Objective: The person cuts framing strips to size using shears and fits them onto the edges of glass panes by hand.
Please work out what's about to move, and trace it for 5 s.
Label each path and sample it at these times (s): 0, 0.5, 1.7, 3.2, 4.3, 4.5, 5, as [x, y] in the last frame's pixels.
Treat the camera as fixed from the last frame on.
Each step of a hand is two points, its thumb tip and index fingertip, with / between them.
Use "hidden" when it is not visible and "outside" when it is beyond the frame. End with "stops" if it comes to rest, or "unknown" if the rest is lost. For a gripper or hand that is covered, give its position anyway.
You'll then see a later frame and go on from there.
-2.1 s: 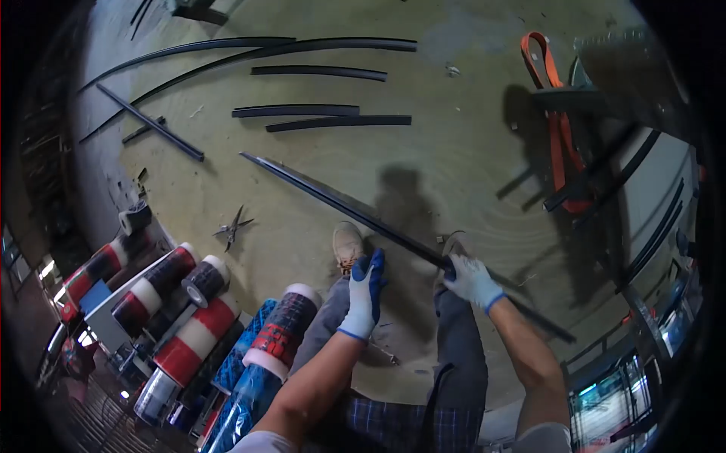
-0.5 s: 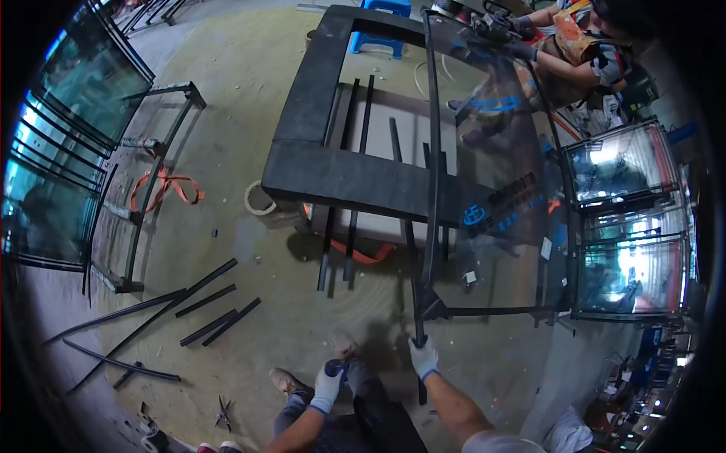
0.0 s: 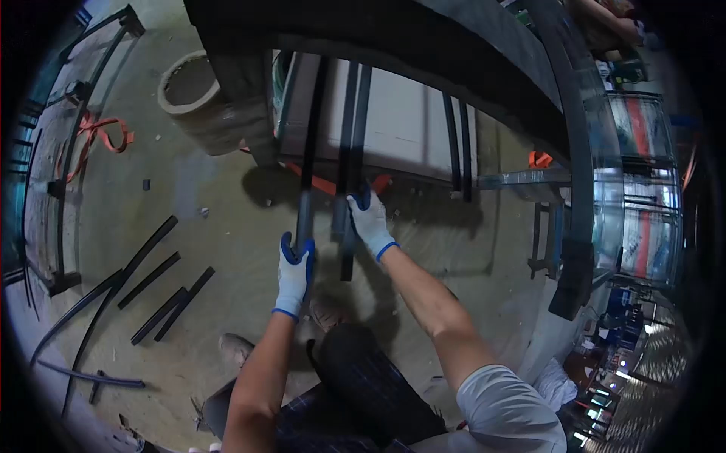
black framing strip: [357, 159] [359, 156] [359, 156] [359, 156] [359, 156] [359, 156] [295, 228]
pair of short black strips: [458, 147] [453, 109] [209, 373] hidden [462, 180] [433, 162] [433, 162]
black framing strip: [310, 159] [326, 143] [326, 143] [326, 143] [326, 143] [326, 143] hidden
left hand: [310, 245]/[297, 236] [226, 244]/[217, 239] [186, 351]/[208, 337] unknown
right hand: [349, 196]/[359, 182] [451, 155]/[466, 156] [286, 388]/[279, 369] unknown

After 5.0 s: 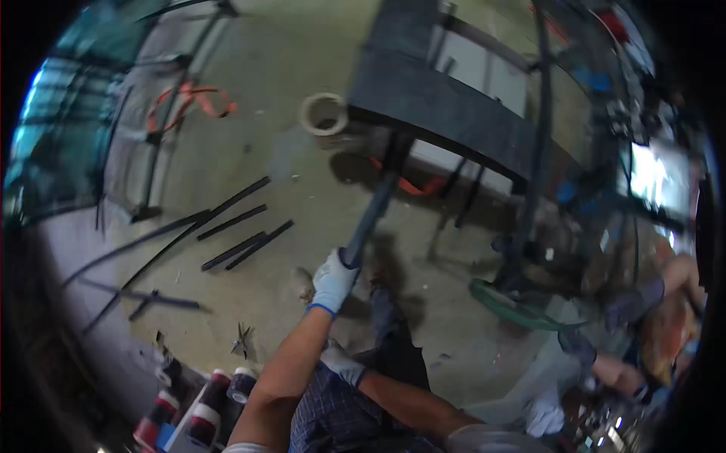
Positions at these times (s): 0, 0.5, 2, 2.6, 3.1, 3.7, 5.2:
black framing strip: [374, 210] [204, 433] [83, 349] [59, 344] [117, 370] [167, 381] [248, 296]
long black framing strip: [142, 296] [142, 296] [142, 296] [142, 296] [142, 296] [142, 296] [181, 305]
left hand: [359, 264]/[344, 255] [206, 441]/[204, 435] [97, 389]/[97, 387] [83, 382]/[81, 375] [97, 393]/[94, 385] [127, 397]/[127, 391] [176, 308]/[178, 307]
right hand: [310, 337]/[311, 324] [257, 407]/[227, 381] [78, 362]/[67, 356] [68, 377]/[68, 371] [89, 386]/[92, 384] [140, 388]/[141, 386] [192, 321]/[194, 316]

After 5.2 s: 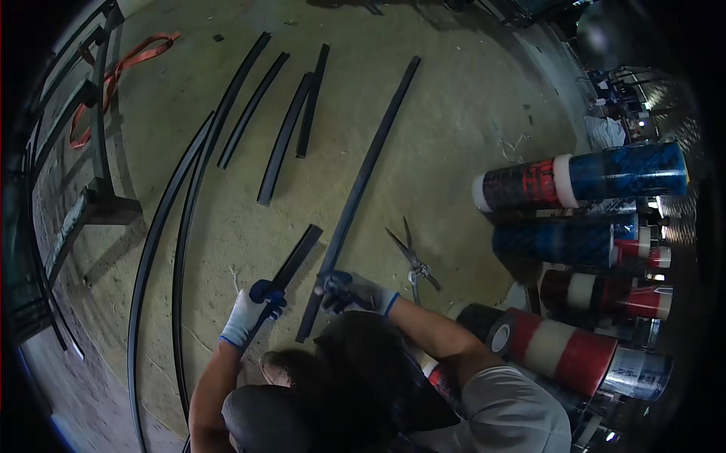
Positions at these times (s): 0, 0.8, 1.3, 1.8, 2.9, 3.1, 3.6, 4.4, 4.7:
metal shears: [415, 264] [412, 257] [409, 253] [412, 257] [417, 271] [420, 282] [370, 340] [338, 350] [337, 350]
long black framing strip: [284, 275] [324, 204] hidden hidden hidden hidden hidden hidden hidden
right hand: [329, 286]/[322, 279] [327, 163]/[326, 169] [398, 228]/[403, 230] [413, 242]/[422, 237] [412, 292]/[429, 273] [421, 297]/[418, 289] [430, 377]/[422, 356] [421, 350]/[420, 335] [420, 342]/[421, 329]

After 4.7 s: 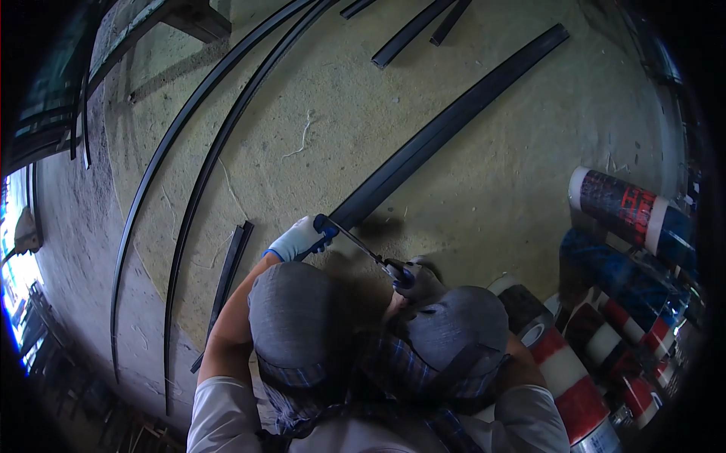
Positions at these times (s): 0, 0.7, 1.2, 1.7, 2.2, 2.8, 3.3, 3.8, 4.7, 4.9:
metal shears: [377, 258] [369, 253] [367, 255] [357, 257] [358, 243] [354, 241] [354, 238] [384, 210] [532, 146] [470, 140]
long black framing strip: hidden hidden hidden hidden hidden hidden hidden [428, 117] [444, 97] [444, 97]
black strip offcut: hidden hidden hidden hidden hidden hidden hidden hidden [431, 181] [464, 120]
right hand: [471, 292]/[476, 278] [466, 284]/[473, 273] [461, 282]/[468, 272] [455, 276]/[463, 268] [445, 244]/[450, 231] [432, 231]/[433, 220] [366, 257]/[361, 253] [366, 198]/[355, 197] [533, 121]/[528, 126] [444, 131]/[462, 123]

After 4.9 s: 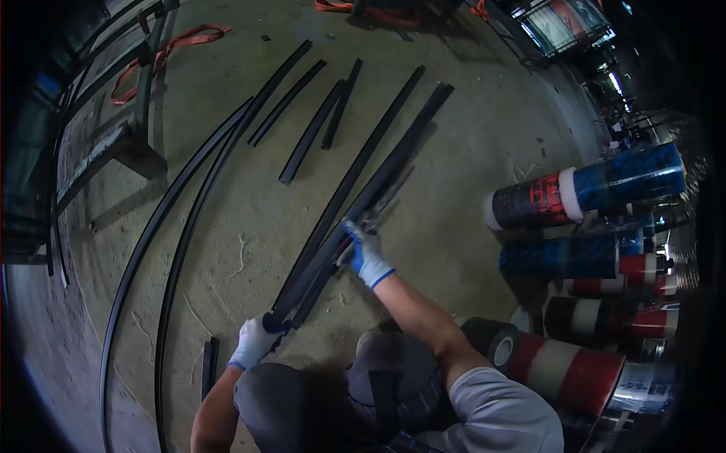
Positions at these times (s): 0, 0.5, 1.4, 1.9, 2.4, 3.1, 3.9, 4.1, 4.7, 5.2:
metal shears: [369, 221] [378, 171] [409, 239] [376, 189] [319, 261] [358, 270] [372, 271] [416, 262] [635, 120] hidden
black strip offcut: [361, 206] [363, 165] [340, 220] [318, 271] [247, 349] [239, 373] [239, 373] [239, 373] hidden hidden
short black framing strip: [210, 365] [210, 365] [210, 365] [210, 365] [210, 365] [194, 397] [88, 368] [82, 381] hidden hidden
left hand: [286, 328]/[274, 324] [319, 253]/[307, 245] [288, 312]/[279, 303] [255, 387]/[248, 384] [243, 419]/[233, 416] [211, 401]/[205, 399] [108, 339]/[105, 324] [116, 336]/[124, 331] unknown
right hand: [345, 222]/[360, 209] [357, 173]/[363, 176] [393, 241]/[391, 241] [355, 183]/[348, 185] [316, 289]/[315, 282] [351, 288]/[354, 282] [355, 283]/[361, 280] [404, 286]/[412, 284] [640, 113]/[622, 123] unknown

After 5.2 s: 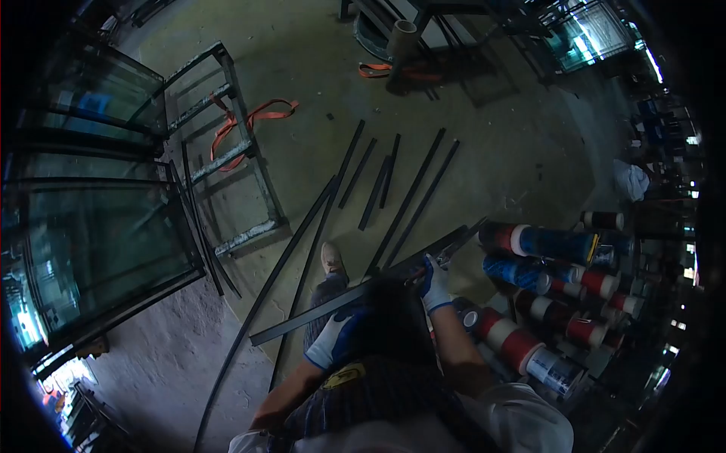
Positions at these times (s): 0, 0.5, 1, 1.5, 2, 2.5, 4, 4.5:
metal shears: [445, 254] [409, 203] [241, 134] [107, 206] [18, 195] hidden [290, 274] [374, 256]
short black framing strip: [357, 293] [311, 268] [221, 242] [130, 281] [27, 257] [93, 252] [311, 357] hidden
left hand: [354, 321]/[347, 302] [277, 308]/[265, 290] [207, 334]/[207, 338] [179, 409]/[175, 408] [59, 388]/[57, 380] [120, 357]/[122, 367] [325, 350]/[333, 353] [288, 292]/[280, 290]
right hand: [427, 255]/[430, 257] [392, 200]/[388, 203] [213, 154]/[218, 140] [85, 240]/[90, 241] unknown

